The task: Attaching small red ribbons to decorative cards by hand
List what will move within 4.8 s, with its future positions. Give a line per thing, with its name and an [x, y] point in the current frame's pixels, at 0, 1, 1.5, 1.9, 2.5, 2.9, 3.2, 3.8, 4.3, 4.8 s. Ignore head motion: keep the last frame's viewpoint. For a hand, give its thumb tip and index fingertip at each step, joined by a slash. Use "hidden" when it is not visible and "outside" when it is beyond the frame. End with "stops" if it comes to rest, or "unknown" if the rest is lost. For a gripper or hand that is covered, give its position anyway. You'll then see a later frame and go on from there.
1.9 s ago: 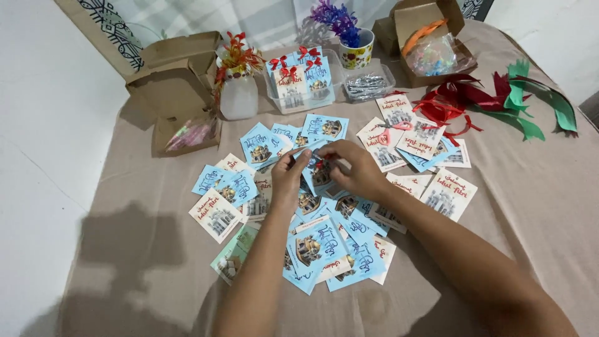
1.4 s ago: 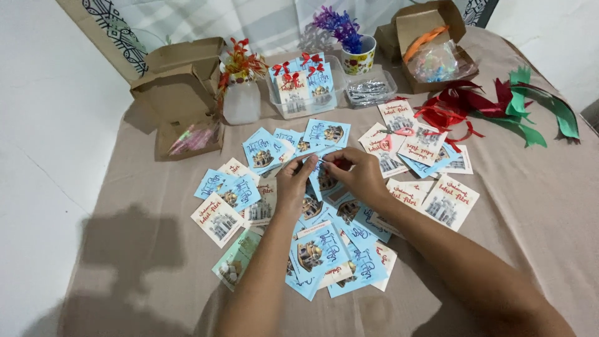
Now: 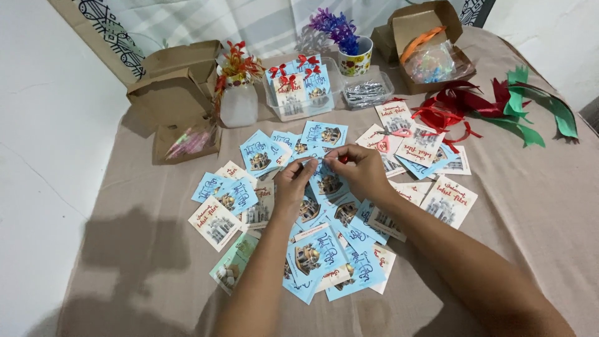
blue greeting card with mosque picture: [327, 179] [331, 183] [329, 182] [327, 180] [327, 179] [310, 173] [319, 177] [325, 180] stops
left hand: [314, 158]/[318, 159] [325, 164]/[325, 160] [322, 164]/[322, 159] [323, 163]/[324, 161] [317, 161]/[321, 163] [297, 149]/[303, 161] [310, 151]/[311, 170] [316, 161]/[322, 164] stops

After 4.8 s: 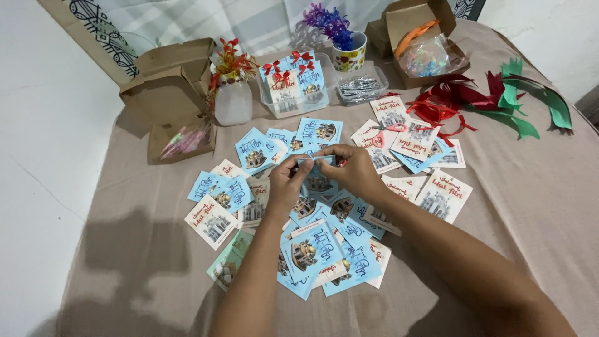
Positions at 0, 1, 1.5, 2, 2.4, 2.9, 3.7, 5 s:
blue greeting card with mosque picture: [318, 176] [319, 178] [294, 169] [303, 170] [309, 172] [316, 173] stops
small red ribbon bow: [341, 162] [340, 163] [340, 157] [339, 152] [338, 148] [336, 152] [333, 158] [333, 156]
left hand: [310, 157]/[316, 161] [312, 159]/[316, 161] [279, 147]/[279, 165] [291, 149]/[288, 172] [298, 152]/[300, 166] [307, 154]/[309, 155] [311, 158]/[309, 154] [309, 156]/[314, 150]
right hand: [317, 165]/[314, 158] [315, 163]/[316, 162] [330, 151]/[330, 145] [336, 164]/[337, 160] [326, 152]/[327, 147] [320, 155]/[320, 152] stops

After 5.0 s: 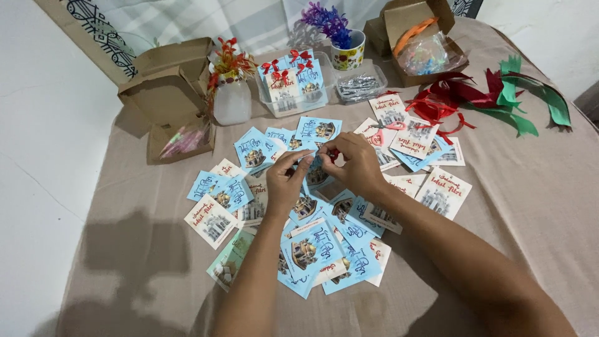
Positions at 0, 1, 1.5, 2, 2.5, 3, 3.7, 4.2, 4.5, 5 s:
small red ribbon bow: [332, 154] [332, 156] [336, 153] [334, 151] [331, 149] [319, 149] [313, 157] stops
left hand: [309, 155]/[313, 149] [310, 155]/[309, 147] [308, 156]/[310, 152] [306, 154]/[312, 151] [311, 153]/[313, 145] [302, 148]/[302, 142] [304, 150]/[301, 145] [307, 153]/[311, 150] stops
right hand: [319, 155]/[322, 150] [318, 156]/[318, 153] [322, 159]/[322, 157] [323, 151]/[319, 147] [320, 155]/[318, 146] [325, 150]/[314, 135] [321, 153]/[318, 150] [320, 155]/[318, 151] [321, 154]/[316, 151] [320, 157]/[320, 136]

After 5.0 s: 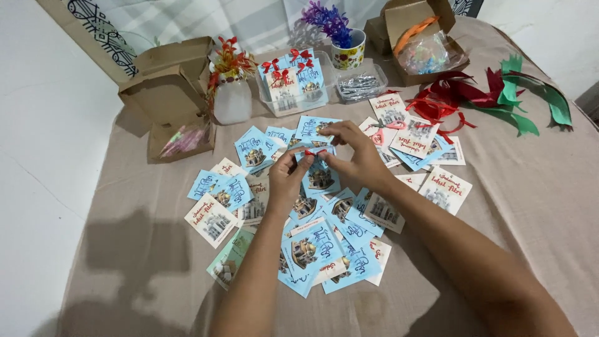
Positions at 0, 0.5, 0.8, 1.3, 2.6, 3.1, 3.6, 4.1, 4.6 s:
blue greeting card with mosque picture: [318, 171] [321, 171] [322, 171] [326, 169] stops
right hand: [320, 156]/[320, 135] [320, 155]/[316, 147] [318, 156]/[315, 148] [318, 156]/[316, 149] [319, 153]/[316, 148] [318, 158]/[316, 150] [319, 156]/[317, 149] [319, 156]/[318, 152] [320, 156]/[321, 153]

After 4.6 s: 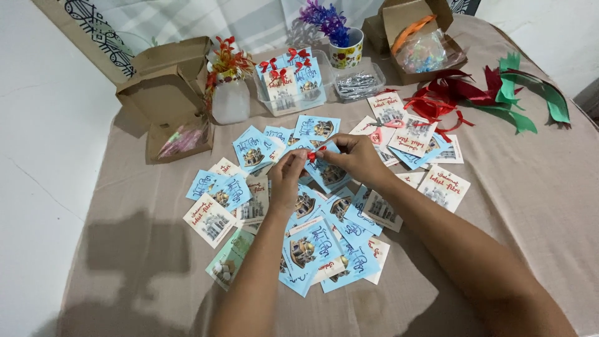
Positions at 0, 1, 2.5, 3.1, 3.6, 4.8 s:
left hand: [304, 151]/[311, 153] [313, 155]/[315, 151] [321, 159]/[313, 149] [318, 163]/[313, 149] [322, 163]/[315, 149] [326, 156]/[321, 172]

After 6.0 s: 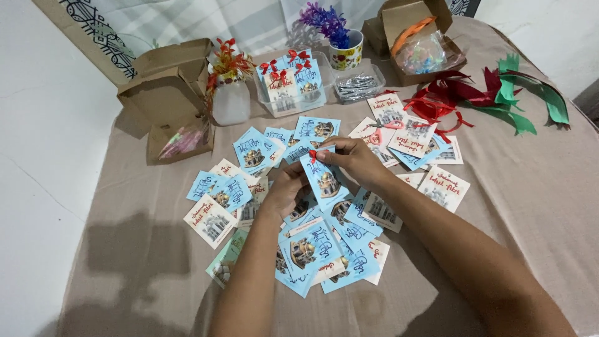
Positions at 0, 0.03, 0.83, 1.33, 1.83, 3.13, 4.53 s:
left hand: [317, 174]/[317, 167] [318, 176]/[317, 167] [320, 163]/[321, 160] [309, 156]/[317, 157] [313, 157]/[314, 167] [323, 163]/[311, 180] [312, 165]/[310, 167]
right hand: [317, 155]/[312, 154] [316, 156]/[312, 154] [320, 148]/[317, 145] [322, 146]/[321, 142] [319, 147]/[315, 145] [317, 159]/[314, 150] [321, 155]/[318, 144]

